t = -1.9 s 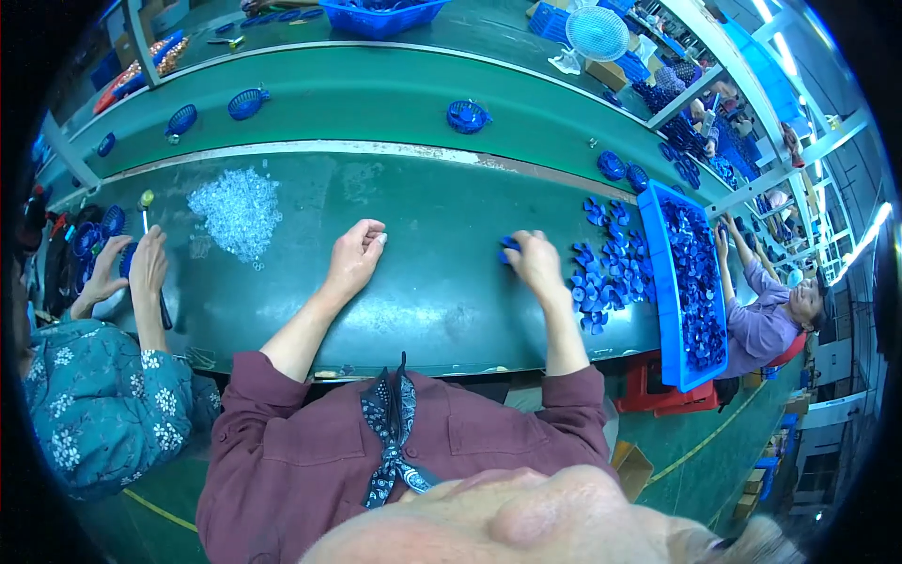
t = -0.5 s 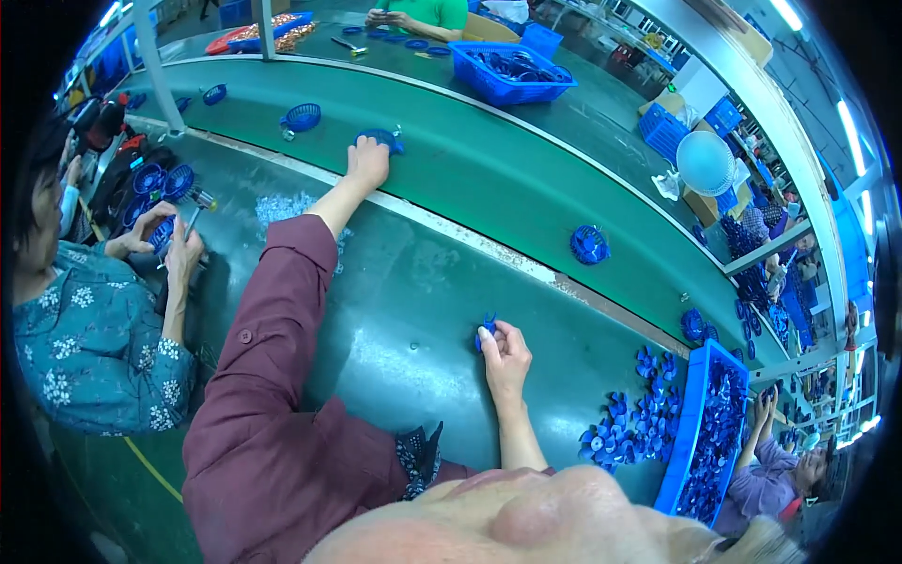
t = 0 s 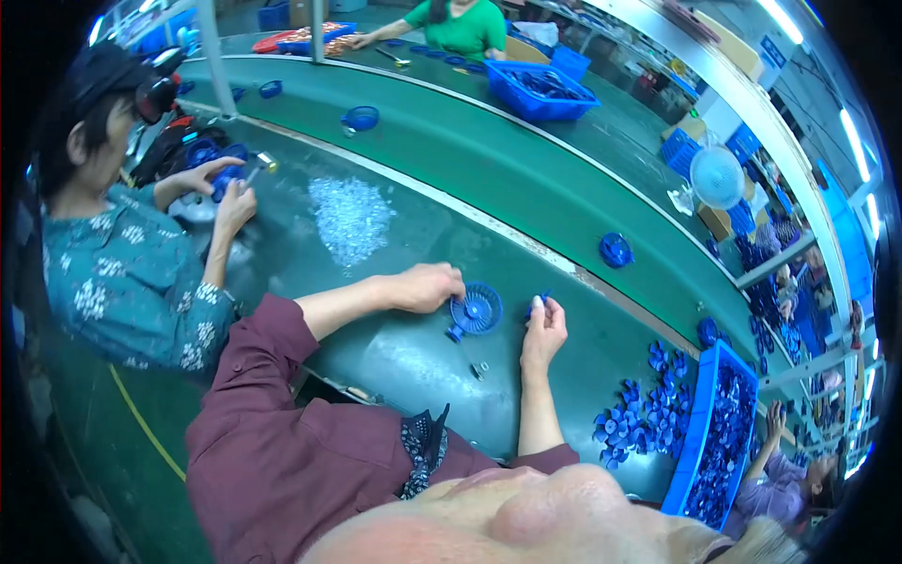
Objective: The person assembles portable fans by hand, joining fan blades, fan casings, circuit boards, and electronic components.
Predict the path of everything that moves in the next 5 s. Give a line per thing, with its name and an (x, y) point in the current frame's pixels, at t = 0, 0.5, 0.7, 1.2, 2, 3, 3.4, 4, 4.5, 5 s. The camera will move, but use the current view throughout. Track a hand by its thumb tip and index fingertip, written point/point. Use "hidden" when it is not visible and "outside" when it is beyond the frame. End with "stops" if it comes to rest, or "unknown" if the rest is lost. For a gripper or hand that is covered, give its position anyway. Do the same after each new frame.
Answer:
blue round fan casing: (476, 309) (463, 330) (445, 333) (463, 321) (510, 304) (665, 299) stops
blue fan blade: (538, 306) (497, 317) (437, 336) (464, 318) (510, 304) (665, 298) stops
blue round fan casing: (361, 118) (361, 118) (361, 118) (361, 118) (361, 118) (361, 118) (361, 118) (361, 118) (453, 151) (497, 208)
blue fan blade: hidden hidden hidden hidden hidden (525, 324) (474, 323) (488, 316) stops
left hand: (443, 298)/(456, 300) (471, 301)/(465, 296) (477, 302)/(476, 310) (463, 305)/(469, 307) (457, 293)/(458, 279) (468, 310)/(471, 293) (474, 318)/(476, 300) (460, 286)/(462, 274) (457, 172)/(455, 156) (479, 228)/(479, 224)
right hand: (538, 301)/(544, 299) (507, 316)/(521, 300) (468, 341)/(482, 322) (452, 325)/(467, 313) (501, 301)/(512, 311) (532, 329)/(529, 317) (496, 334)/(501, 313) (484, 320)/(497, 309) (477, 320)/(489, 311) (484, 318)/(496, 311)

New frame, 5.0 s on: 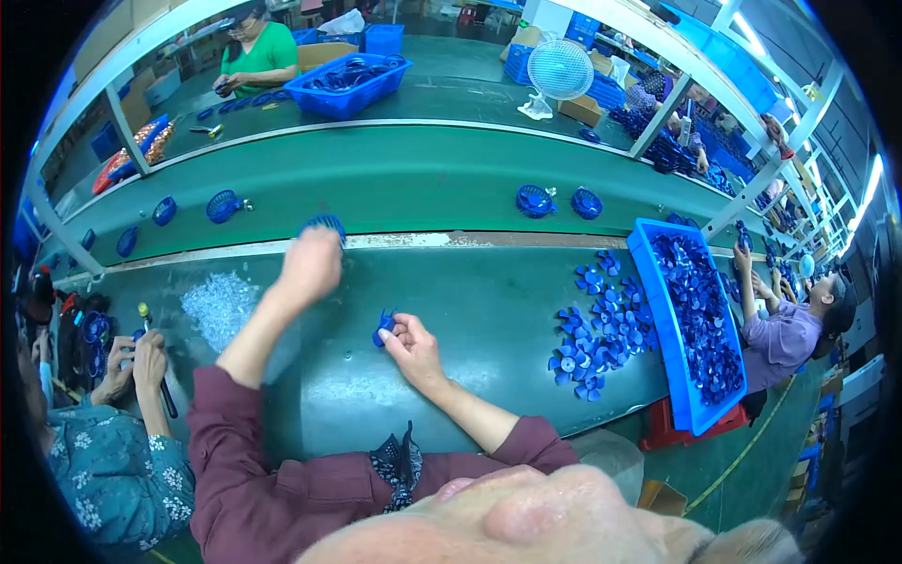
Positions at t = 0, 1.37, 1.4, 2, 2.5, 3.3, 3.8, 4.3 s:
blue round fan casing: (324, 233) (336, 357) (336, 356) (333, 346) (333, 338) (338, 366) (323, 352) (331, 365)
blue fan blade: (385, 330) (397, 323) (397, 323) (394, 323) (392, 323) (339, 362) (323, 350) (332, 360)
left hand: (331, 254)/(329, 250) (360, 335)/(368, 322) (361, 334)/(368, 321) (354, 327)/(357, 316) (338, 298)/(359, 305) (374, 338)/(375, 329) (361, 325)/(363, 316) (377, 326)/(382, 322)
right hand: (383, 335)/(391, 320) (416, 311)/(424, 302) (417, 311)/(424, 302) unknown

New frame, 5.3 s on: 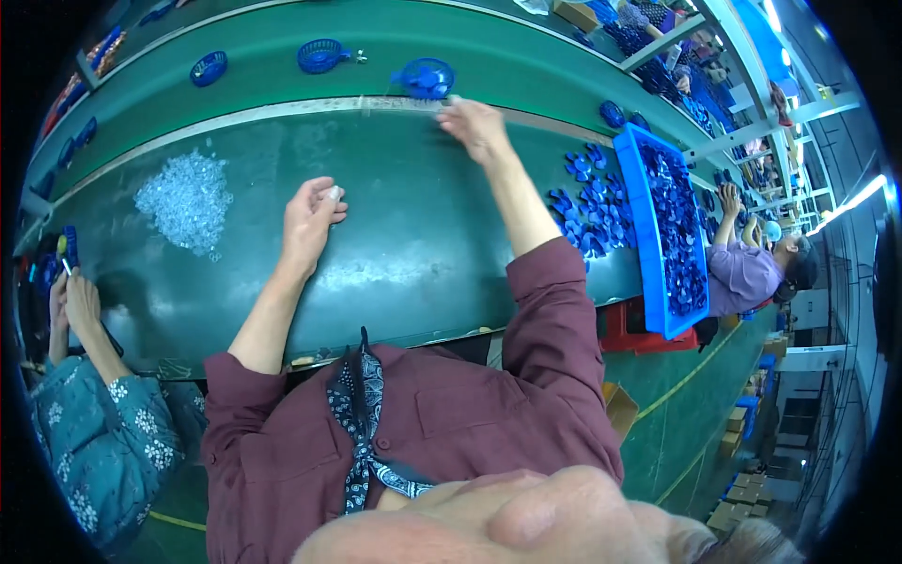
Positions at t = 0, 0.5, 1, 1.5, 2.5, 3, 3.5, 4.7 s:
blue round fan casing: (427, 79) (540, 110) stops
blue fan blade: (427, 79) (539, 109) stops
blue round fan casing: (320, 56) (320, 56) (320, 56) (402, 40) (349, 219) (378, 219) (367, 242) (327, 244)
blue round fan casing: (209, 68) (209, 68) (238, 54) (322, 51) (269, 200) stops
blue fan blade: hidden hidden (525, 150) (538, 147) (461, 224) (483, 224) (443, 254) (339, 231)
left hand: (336, 190)/(334, 179) (347, 173)/(343, 158) (258, 72)/(261, 60) (337, 65)/(359, 53) (311, 201)/(320, 189) (356, 179)/(355, 173) (370, 212)/(378, 205) (371, 207)/(374, 200)
right hand: (454, 97)/(450, 104) (575, 150)/(589, 146) (526, 183)/(519, 161) (521, 180)/(524, 160) (470, 231)/(468, 201) (481, 207)/(482, 192) (452, 250)/(450, 223) (386, 224)/(389, 189)

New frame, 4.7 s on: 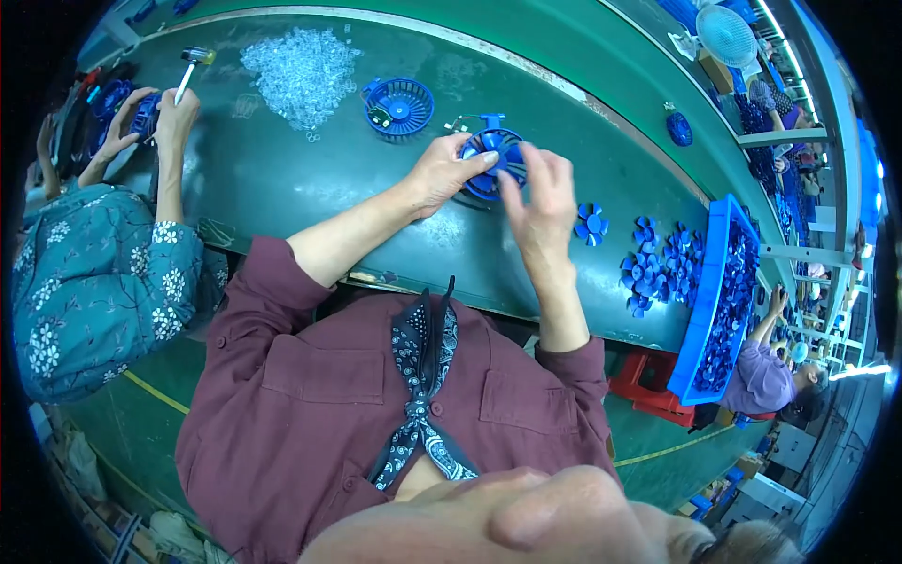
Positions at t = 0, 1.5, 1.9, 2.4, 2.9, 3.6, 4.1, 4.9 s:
blue round fan casing: (495, 164) (633, 89) stops
blue round fan casing: (400, 107) (483, 137) (484, 135) (506, 165) (495, 180) (481, 169) (648, 101) (648, 101)
blue fan blade: (496, 159) (633, 87) stops
blue fan blade: (591, 223) (587, 220) (571, 206) (506, 164) (497, 176) (483, 166) (648, 99) (648, 99)
left hand: (495, 156)/(497, 151) (473, 126)/(467, 115) (470, 118)/(475, 125) (497, 145)/(503, 161) (502, 176)/(496, 166) (496, 166)/(489, 156) (465, 132)/(467, 127) (488, 77)/(482, 61)
right hand: (505, 177)/(526, 146) (584, 224)/(599, 215) (564, 212)/(580, 197) (492, 181)/(504, 155) (499, 194)/(507, 173) (492, 179)/(496, 170) (574, 141)/(594, 131) (621, 206)/(637, 192)

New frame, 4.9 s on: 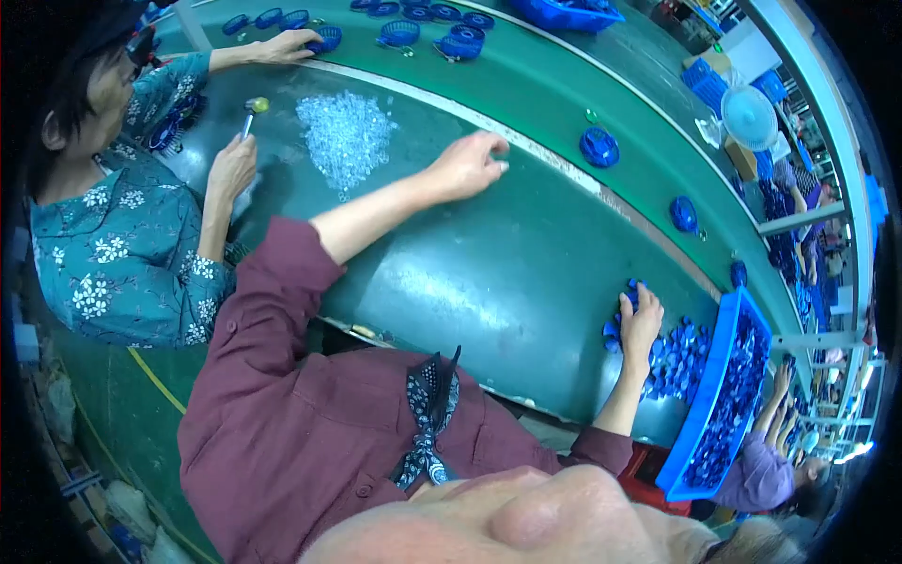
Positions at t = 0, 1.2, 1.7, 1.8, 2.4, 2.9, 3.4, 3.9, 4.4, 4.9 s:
blue round fan casing: (459, 44) (480, 221) (493, 243) (496, 248) (492, 265) (500, 256) (634, 175) stops
blue fan blade: (633, 296) (566, 271) (565, 276) (554, 273) (497, 261) (501, 254) (634, 174) stops
blue round fan casing: hidden hidden hidden hidden hidden (466, 63) (484, 64) (543, 141) (505, 249) (502, 247)
blue fan blade: hidden hidden hidden hidden hidden hidden hidden (592, 324) (542, 298) (549, 308)
left hand: (504, 168)/(501, 153) (490, 241)/(492, 232) (496, 211)/(482, 206) (499, 220)/(491, 224) (504, 256)/(508, 249) (500, 251)/(497, 232) (475, 66)/(478, 49) (523, 155)/(526, 152) (501, 235)/(508, 218) (494, 229)/(495, 216)
right hand: (624, 299)/(641, 285) (575, 278)/(592, 264) (561, 282)/(578, 269) (550, 279)/(569, 266) (497, 272)/(509, 250) (499, 261)/(505, 259) (599, 303)/(615, 292) (609, 314)/(615, 306) (558, 314)/(568, 300) (547, 327)/(558, 307)

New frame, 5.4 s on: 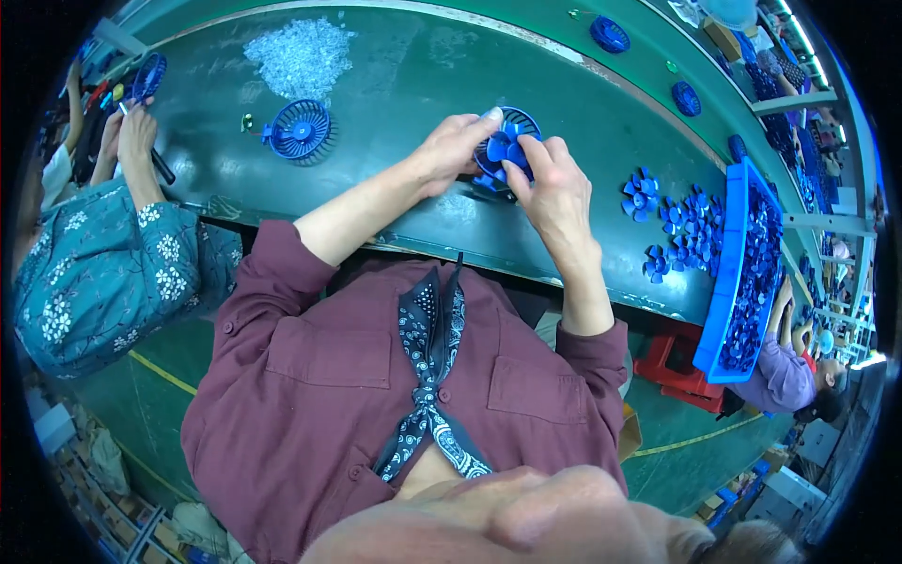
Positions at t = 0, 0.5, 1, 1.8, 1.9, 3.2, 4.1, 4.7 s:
blue round fan casing: (506, 144) (504, 163) (499, 168) (595, 36) stops
blue fan blade: (506, 147) (510, 161) (503, 165) (595, 35) stops
blue round fan casing: hidden hidden hidden outside outside (473, 79) stops
blue round fan casing: hidden hidden hidden outside outside (521, 124) (509, 135) (507, 134)
blue fan blade: hidden hidden hidden hidden hidden (633, 207) (529, 207) (570, 188)
left hand: (497, 113)/(505, 133) (490, 153)/(488, 144) (487, 160)/(479, 143) outside outside (524, 106)/(528, 95) (508, 131)/(510, 127) (508, 129)/(510, 124)
right hand: (511, 168)/(524, 146) (514, 165)/(534, 131) (491, 171)/(497, 163) (538, 135)/(540, 125) (539, 135)/(540, 126) (622, 216)/(650, 197) (569, 235)/(572, 218) (578, 188)/(584, 179)

